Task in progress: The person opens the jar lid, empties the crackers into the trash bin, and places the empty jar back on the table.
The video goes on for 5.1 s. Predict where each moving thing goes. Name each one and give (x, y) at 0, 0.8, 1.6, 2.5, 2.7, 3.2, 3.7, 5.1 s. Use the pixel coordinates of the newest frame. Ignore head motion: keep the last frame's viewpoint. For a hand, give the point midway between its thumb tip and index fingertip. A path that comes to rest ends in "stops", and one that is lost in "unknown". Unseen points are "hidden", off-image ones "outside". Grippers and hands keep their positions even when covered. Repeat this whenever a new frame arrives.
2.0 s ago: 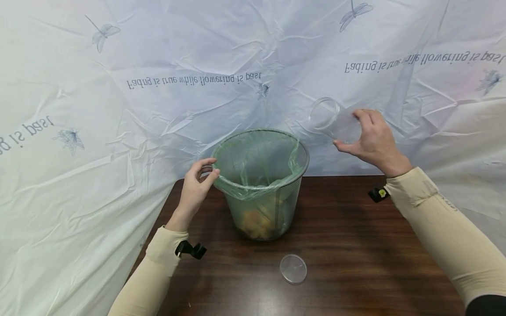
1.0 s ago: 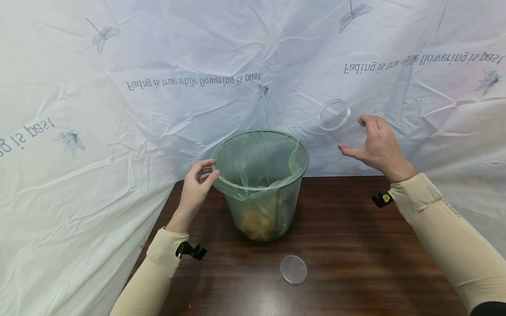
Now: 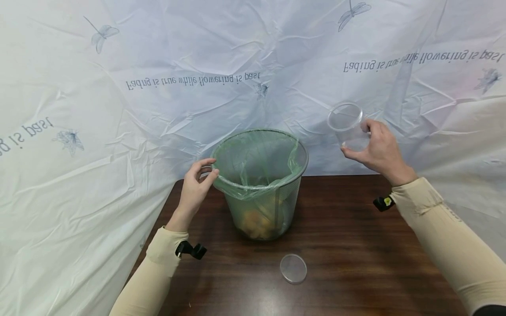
clear plastic jar: (349, 129) (356, 133) (359, 136) (361, 141) (362, 143) (362, 146) (360, 149) (356, 156)
right hand: (359, 139) (360, 144) (360, 147) (362, 150) (361, 151) (362, 154) (361, 157) (359, 164)

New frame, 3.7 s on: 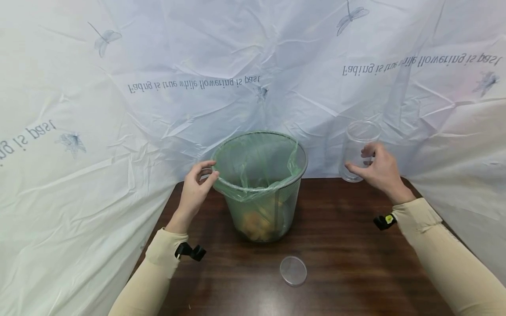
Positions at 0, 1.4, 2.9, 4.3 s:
clear plastic jar: (359, 151) (355, 158) (354, 165) (352, 171)
right hand: (360, 159) (358, 165) (357, 172) (356, 178)

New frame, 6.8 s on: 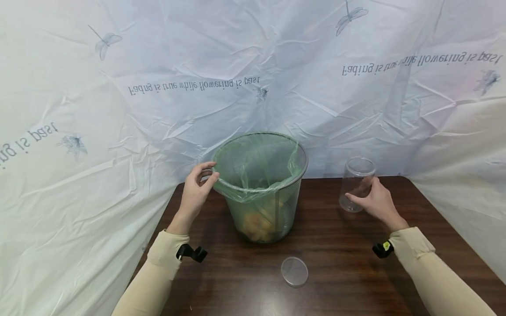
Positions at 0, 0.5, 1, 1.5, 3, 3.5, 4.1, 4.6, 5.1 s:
clear plastic jar: (357, 184) (356, 186) (355, 189) (355, 190) (359, 196) (360, 198) (360, 201) stops
right hand: (360, 192) (360, 193) (359, 195) (359, 197) (362, 201) (363, 204) (363, 206) stops

